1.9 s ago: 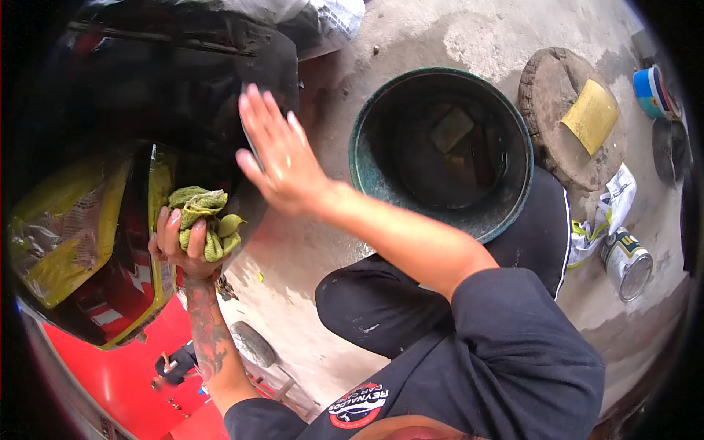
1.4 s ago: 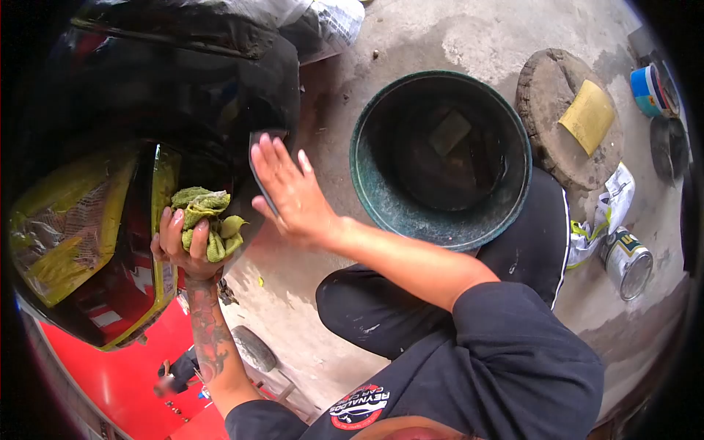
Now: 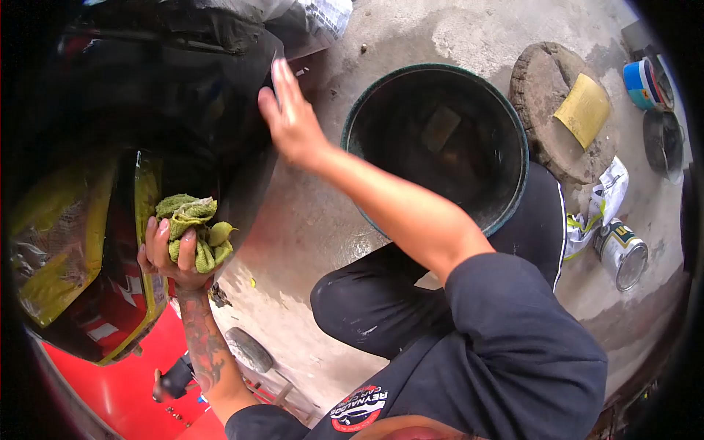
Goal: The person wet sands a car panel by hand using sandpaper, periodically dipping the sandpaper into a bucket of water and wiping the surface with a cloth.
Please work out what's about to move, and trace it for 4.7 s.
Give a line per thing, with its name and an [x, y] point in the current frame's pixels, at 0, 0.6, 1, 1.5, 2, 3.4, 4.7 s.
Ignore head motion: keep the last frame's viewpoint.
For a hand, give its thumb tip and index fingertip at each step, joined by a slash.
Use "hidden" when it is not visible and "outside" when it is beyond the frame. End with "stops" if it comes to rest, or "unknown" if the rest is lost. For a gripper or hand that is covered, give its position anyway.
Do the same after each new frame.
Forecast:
dark grey sandpaper piece: [272, 75] [264, 53] [258, 65] [253, 85] [235, 122] [270, 124] [269, 57]
right hand: [259, 97]/[278, 64] [250, 70]/[268, 38] [243, 86]/[264, 49] [252, 123]/[248, 70] [224, 155]/[233, 88] [250, 141]/[281, 101] [255, 78]/[273, 48]

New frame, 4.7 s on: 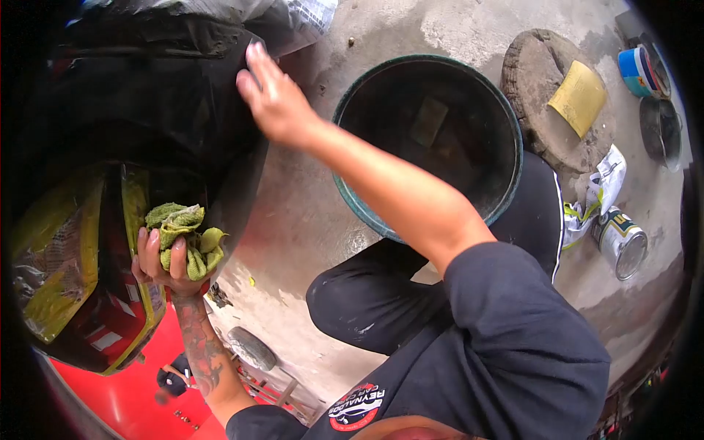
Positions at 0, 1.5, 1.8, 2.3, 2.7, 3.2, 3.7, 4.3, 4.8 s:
dark grey sandpaper piece: [250, 57] [226, 86] [228, 105] [244, 98] [231, 162] [227, 170] [237, 112] [246, 157] [254, 134]
right hand: [237, 81]/[254, 48] [207, 102]/[238, 60] [208, 137]/[228, 82] [239, 126]/[236, 73] [231, 199]/[220, 139] [222, 204]/[222, 144] [218, 152]/[243, 98] [227, 202]/[246, 144] [237, 169]/[262, 119]

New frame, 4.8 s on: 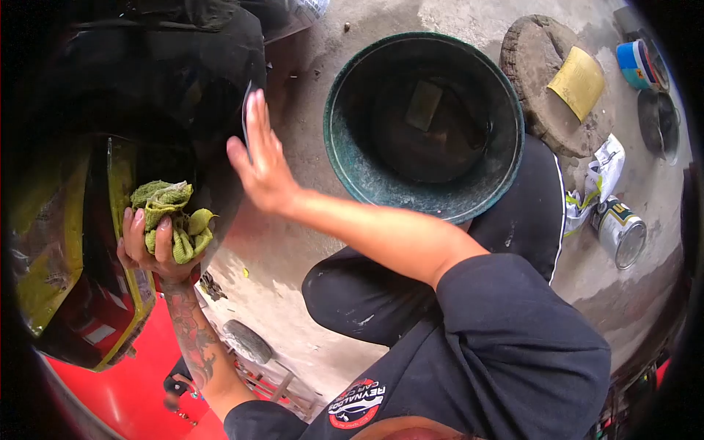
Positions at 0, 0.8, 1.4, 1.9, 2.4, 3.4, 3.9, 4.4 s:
dark grey sandpaper piece: [246, 110] [247, 64] [242, 32] [242, 22] [222, 84] [202, 86] [227, 156] [248, 96]
right hand: [228, 146]/[255, 95] [232, 90]/[254, 50] [225, 58]/[243, 23] [229, 40]/[246, 9] [214, 120]/[225, 64] [190, 136]/[203, 64] [212, 196]/[230, 136] [231, 111]/[261, 75]

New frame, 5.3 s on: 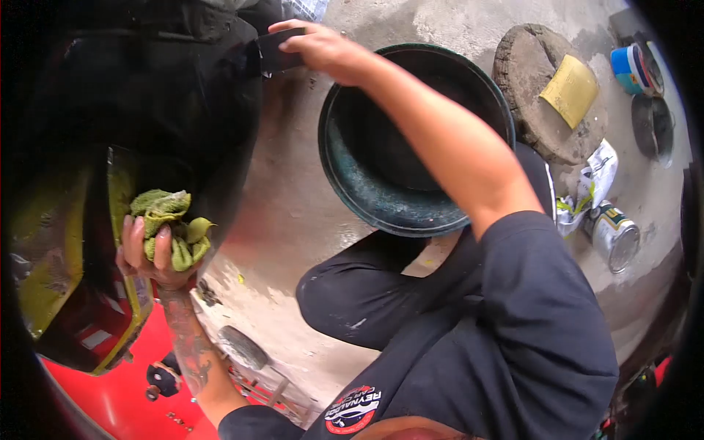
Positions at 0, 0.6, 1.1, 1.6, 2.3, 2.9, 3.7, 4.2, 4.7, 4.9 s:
dark grey sandpaper piece: [279, 51] [318, 76] [353, 103] [218, 105] [235, 43] [241, 89] [238, 147] [200, 90] [219, 168] [212, 143]
right hand: [280, 49]/[266, 46] [388, 133]/[392, 124] [353, 90]/[341, 86] [203, 138]/[216, 74] [219, 67]/[238, 30] [226, 111]/[242, 63] [224, 181]/[233, 119] [194, 131]/[197, 69] [207, 204]/[208, 139] [205, 198]/[211, 130]

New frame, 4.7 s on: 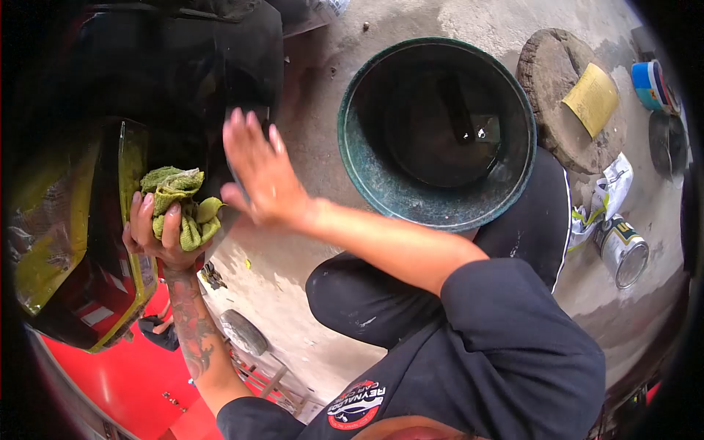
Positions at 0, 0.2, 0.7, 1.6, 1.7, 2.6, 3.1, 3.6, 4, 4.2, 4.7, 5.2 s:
dark grey sandpaper piece: [235, 148] [230, 122] [239, 130] [261, 116] [268, 83] [270, 133] [278, 93] [278, 28] [268, 20] [264, 21] [254, 49] [256, 27]
right hand: [221, 185]/[227, 118] [219, 178]/[229, 109] [220, 175]/[237, 108] [241, 143]/[268, 96] [248, 109]/[276, 69] [252, 144]/[277, 101] [259, 118]/[283, 78] [261, 53]/[277, 21] [253, 24]/[275, 3] [246, 37]/[264, 7] [233, 61]/[257, 20] [228, 42]/[261, 17]

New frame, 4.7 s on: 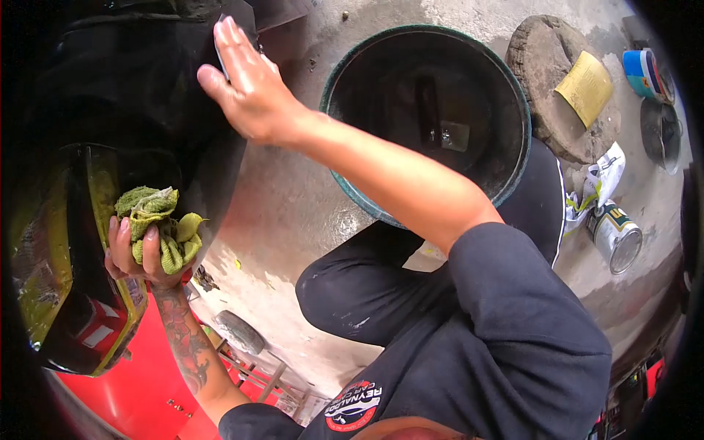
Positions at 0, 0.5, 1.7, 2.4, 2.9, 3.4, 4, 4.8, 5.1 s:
dark grey sandpaper piece: [223, 48] [225, 25] [222, 153] [207, 146] [211, 99] [230, 28] [232, 31] [244, 19] [241, 143]
right hand: [201, 64]/[227, 17] [193, 44]/[230, 13] [215, 186]/[198, 119] [194, 182]/[198, 104] [194, 133]/[217, 64] [197, 57]/[236, 17] [210, 56]/[235, 10] [228, 45]/[248, 11] [230, 164]/[247, 108]

